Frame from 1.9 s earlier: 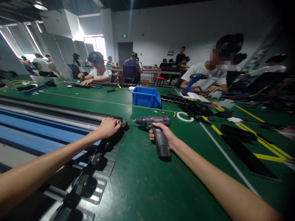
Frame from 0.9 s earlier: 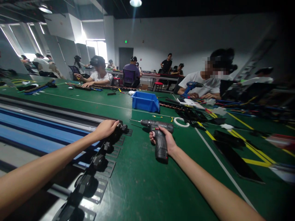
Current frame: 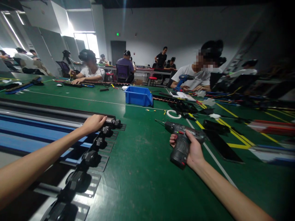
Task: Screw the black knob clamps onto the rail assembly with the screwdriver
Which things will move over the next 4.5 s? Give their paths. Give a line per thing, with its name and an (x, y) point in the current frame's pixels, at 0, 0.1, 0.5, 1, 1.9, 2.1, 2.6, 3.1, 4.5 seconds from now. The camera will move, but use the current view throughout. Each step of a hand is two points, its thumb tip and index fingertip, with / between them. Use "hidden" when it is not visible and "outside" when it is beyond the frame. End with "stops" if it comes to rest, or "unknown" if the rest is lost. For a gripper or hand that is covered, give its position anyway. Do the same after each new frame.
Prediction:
black and red cordless screwdriver: (183, 136) (183, 136) (183, 137) (183, 136) (169, 144) stops
left hand: (108, 117)/(104, 124) (108, 117)/(104, 123) (108, 117)/(104, 124) (108, 118)/(104, 124) (116, 122)/(116, 122) (124, 132)/(125, 127) (127, 134)/(123, 132) (125, 132)/(125, 132) (123, 132)/(122, 134)
right hand: (183, 131)/(177, 132) (184, 131)/(178, 132) (184, 132)/(177, 132) (184, 132)/(177, 132) (171, 137)/(163, 143) (172, 136)/(163, 144) (172, 136)/(159, 147) (171, 136)/(160, 147) (169, 141)/(165, 153)

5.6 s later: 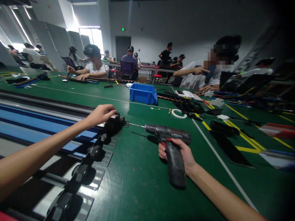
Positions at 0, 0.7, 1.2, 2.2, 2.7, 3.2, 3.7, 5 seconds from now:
black and red cordless screwdriver: (171, 142) (155, 132) (154, 133) (153, 131) (152, 131) (152, 131) (152, 131) (158, 129)
left hand: (117, 112)/(116, 114) (113, 122)/(119, 117) (114, 121)/(119, 117) (114, 121)/(118, 118) (114, 121)/(118, 117) (114, 121)/(118, 117) (114, 121)/(119, 117) (109, 114)/(107, 117)
right hand: (171, 139)/(166, 147) (155, 130)/(152, 137) (153, 130)/(149, 136) (149, 129)/(148, 135) (149, 129)/(147, 135) (148, 129)/(147, 134) (148, 128)/(147, 133) (160, 123)/(150, 126)

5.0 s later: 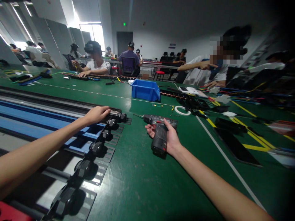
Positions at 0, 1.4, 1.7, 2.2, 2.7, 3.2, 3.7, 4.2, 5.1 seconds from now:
black and red cordless screwdriver: (160, 126) (153, 126) stops
right hand: (163, 120)/(152, 123) (152, 124)/(151, 137) (152, 129)/(159, 145) (134, 125)/(136, 118) (118, 128)/(121, 114) (118, 128)/(122, 117) (118, 131)/(118, 117) unknown

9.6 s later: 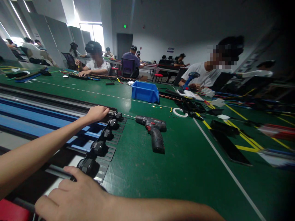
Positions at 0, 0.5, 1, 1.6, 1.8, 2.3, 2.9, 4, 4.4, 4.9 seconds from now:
black knob clamp with slotted plate: hidden hidden hidden hidden hidden hidden hidden (124, 131) (129, 133) (139, 117)
right hand: (45, 220)/(48, 205) (46, 218)/(48, 205) (45, 218)/(47, 206) (45, 217)/(47, 206) (45, 217)/(48, 205) (44, 217)/(47, 206) outside/(49, 207) (121, 136)/(122, 133) (123, 136)/(131, 131) (133, 118)/(136, 115)

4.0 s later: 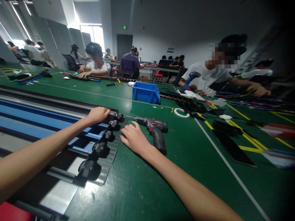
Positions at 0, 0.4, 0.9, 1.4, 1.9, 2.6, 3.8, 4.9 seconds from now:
black knob clamp with slotted plate: (125, 133) (130, 134) (140, 119) (177, 112) (175, 115) (175, 115) (170, 106) (137, 132)
right hand: (122, 137)/(123, 135) (124, 137)/(133, 132) (134, 119)/(137, 116) (173, 109)/(178, 106) (173, 114)/(177, 110) (175, 113)/(177, 110) (174, 93)/(166, 98) (142, 137)/(135, 126)

